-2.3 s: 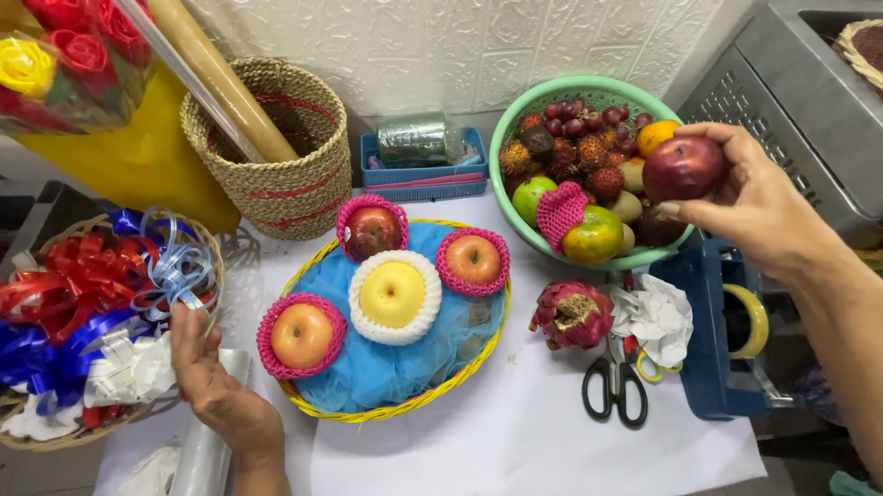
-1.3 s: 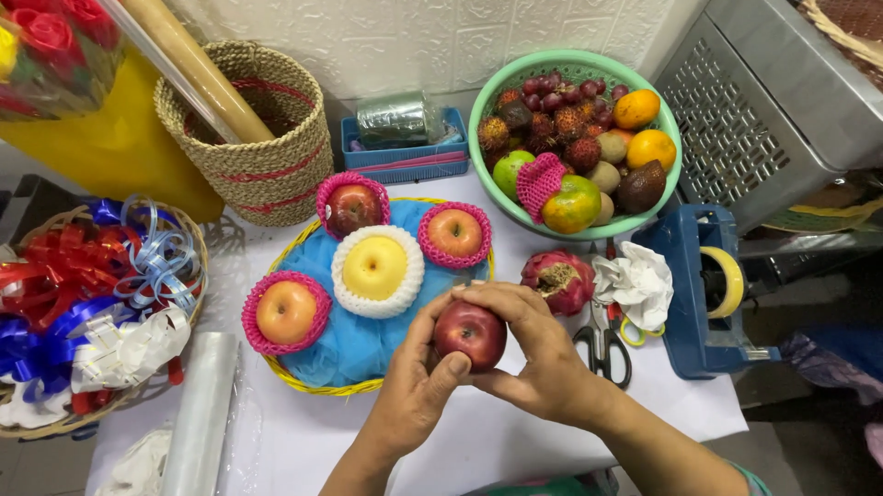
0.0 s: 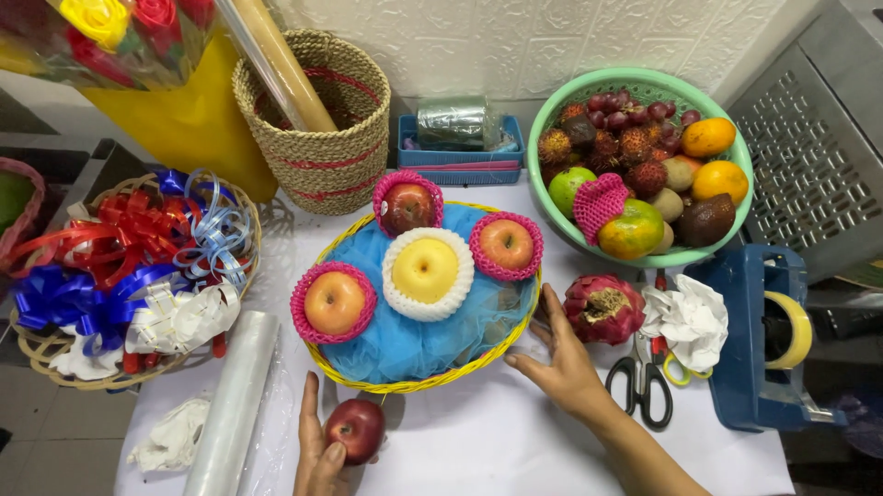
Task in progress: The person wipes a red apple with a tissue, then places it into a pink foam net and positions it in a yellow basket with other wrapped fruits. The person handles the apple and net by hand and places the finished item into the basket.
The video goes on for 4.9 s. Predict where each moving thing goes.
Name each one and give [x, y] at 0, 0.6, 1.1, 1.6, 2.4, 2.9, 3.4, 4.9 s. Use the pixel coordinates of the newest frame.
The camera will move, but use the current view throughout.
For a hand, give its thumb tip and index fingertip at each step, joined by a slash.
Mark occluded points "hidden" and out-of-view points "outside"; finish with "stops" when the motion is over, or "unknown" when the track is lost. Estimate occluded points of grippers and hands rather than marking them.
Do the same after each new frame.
dark red apple: [355, 430] [346, 423] [348, 430] [412, 456] [548, 412] [543, 419] [533, 399] [528, 387]
crumpled white tissue: [686, 321] [686, 321] [686, 321] [686, 321] [686, 321] [686, 321] [707, 315] [705, 315]
pink dragon fruit: [603, 309] [603, 309] [603, 309] [603, 309] [605, 318] [632, 318] [644, 317] [644, 317]
left hand: [340, 443]/[310, 375] [331, 429]/[316, 366] [335, 440]/[312, 376] [399, 473]/[418, 413] [540, 423]/[558, 374] [534, 422]/[558, 386] [505, 408]/[548, 361] [504, 407]/[536, 342]
right hand: [508, 357]/[549, 283] [488, 348]/[522, 276] [505, 363]/[533, 294] [671, 341]/[679, 290] [581, 353]/[636, 293] [607, 347]/[667, 291] [694, 354]/[701, 301] [707, 355]/[708, 301]

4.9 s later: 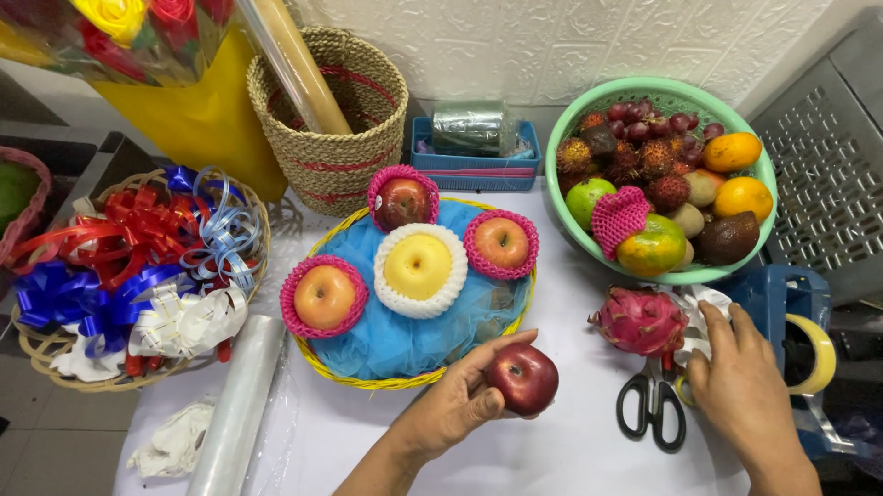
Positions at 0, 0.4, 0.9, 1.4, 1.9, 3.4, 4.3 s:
dark red apple: [521, 379] [520, 367] [517, 358] [517, 358] [514, 354] [495, 347] [515, 359]
crumpled white tissue: [701, 314] [711, 319] [763, 314] [705, 291] [724, 302] [546, 347] [547, 341]
left hand: [497, 397]/[532, 335] [520, 414]/[521, 321] [527, 404]/[518, 318] [529, 406]/[517, 316] [526, 403]/[513, 313] [522, 382]/[500, 301] [518, 394]/[519, 309]
right hand: [702, 356]/[705, 301] [717, 341]/[721, 312] [779, 332]/[768, 299] [682, 344]/[690, 289] [736, 333]/[741, 324] [540, 337]/[522, 324] [545, 338]/[511, 318]

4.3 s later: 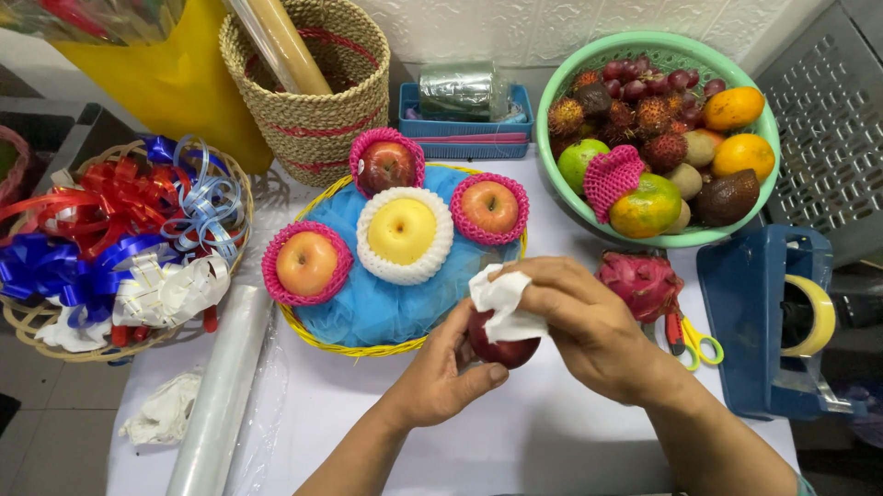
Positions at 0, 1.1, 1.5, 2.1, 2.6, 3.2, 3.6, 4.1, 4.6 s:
dark red apple: [502, 335] [505, 340] [501, 328] [510, 345] [513, 337] [489, 322] [512, 350] [515, 353] [519, 357]
crumpled white tissue: [502, 302] [490, 275] [588, 251] [494, 322] [582, 268] [498, 332] [487, 290] [479, 354] [495, 280]
left hand: [503, 369]/[507, 285] [521, 388]/[473, 279] [507, 371]/[487, 287] [507, 372]/[498, 288] [517, 384]/[507, 294] [489, 366]/[495, 286] [527, 391]/[502, 290] [517, 367]/[522, 312] [518, 393]/[515, 344]
right hand: [529, 312]/[496, 293] [513, 292]/[492, 292] [619, 267]/[605, 244] [534, 328]/[506, 314] [621, 279]/[600, 267] [529, 352]/[519, 341] [513, 301]/[493, 290] [508, 369]/[488, 354] [515, 295]/[509, 293]

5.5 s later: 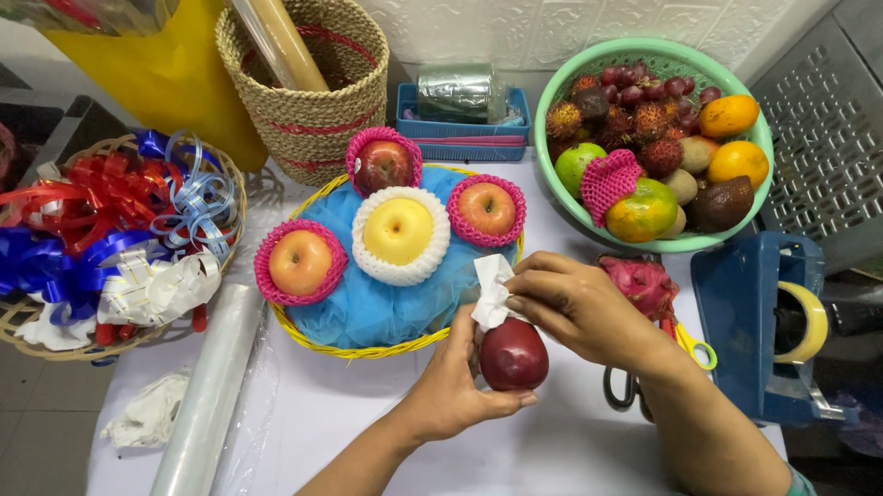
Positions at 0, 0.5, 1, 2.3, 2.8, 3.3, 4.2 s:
dark red apple: [513, 355] [509, 357] [505, 358] hidden [480, 337] [490, 325] [477, 338]
crumpled white tissue: [493, 291] [488, 357] [529, 260] [508, 329] [564, 310] [492, 378] [492, 301]
left hand: [537, 401]/[504, 299] [524, 387]/[512, 315] [525, 402]/[513, 330] [474, 356]/[500, 301] [434, 352]/[495, 297] [464, 341]/[518, 308] [468, 350]/[499, 299]
right hand: [511, 304]/[504, 296] [510, 376]/[488, 372] [555, 270]/[545, 256] [537, 349]/[525, 328] [589, 335]/[583, 318] [524, 384]/[505, 380] [532, 329]/[501, 311]

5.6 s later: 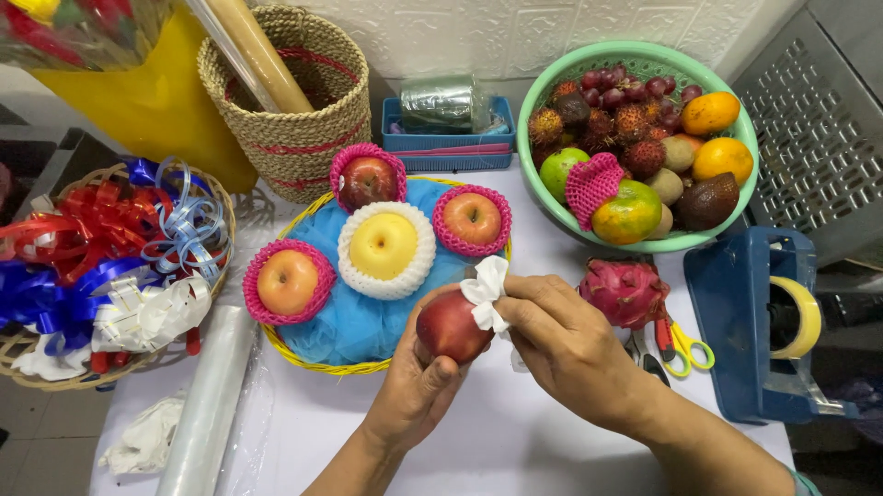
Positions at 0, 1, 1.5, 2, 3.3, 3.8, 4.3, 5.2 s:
dark red apple: [454, 327] [478, 350] [489, 361] [485, 353] [491, 333] [488, 334] [495, 330] [507, 310]
crumpled white tissue: [487, 292] [455, 344] [459, 328] [480, 297] [523, 285] [537, 300] [540, 274] [561, 249]
left hand: [446, 362]/[463, 288] [489, 379]/[486, 339] [497, 399]/[491, 318] [478, 393]/[477, 299] [521, 374]/[468, 305] [512, 371]/[465, 300] [517, 361]/[474, 295] [527, 341]/[488, 275]
right hand: [508, 318]/[491, 311] [483, 356]/[455, 347] [487, 333]/[452, 331] [505, 298]/[472, 287] [535, 329]/[514, 290] [561, 299]/[538, 273] [550, 282]/[539, 256] [572, 280]/[561, 263]

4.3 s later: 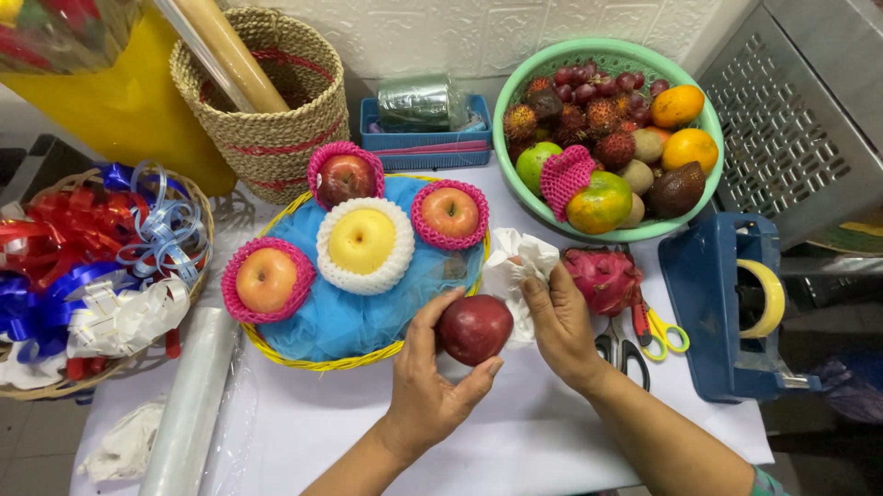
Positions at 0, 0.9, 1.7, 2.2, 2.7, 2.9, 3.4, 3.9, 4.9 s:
dark red apple: [475, 329] [486, 309] [490, 322] [499, 321] [487, 315] [490, 317] [488, 311] [491, 319] [506, 330]
crumpled white tissue: [519, 273] [537, 247] [507, 278] [520, 313] [504, 289] [520, 299] [546, 269] [506, 274] [498, 286]
left hand: [497, 359]/[453, 296] [506, 339]/[466, 275] [517, 357]/[482, 289] [517, 358]/[480, 295] [512, 345]/[467, 290] [515, 350]/[469, 287] [502, 343]/[468, 277] [512, 356]/[483, 286] [508, 342]/[500, 313]
right hand: [529, 280]/[517, 254] [548, 277]/[537, 261] [528, 311]/[504, 285] [515, 293]/[492, 293] [519, 287]/[485, 286] [526, 293]/[533, 320] [550, 303]/[557, 235] [519, 341]/[509, 279] [517, 282]/[520, 313]

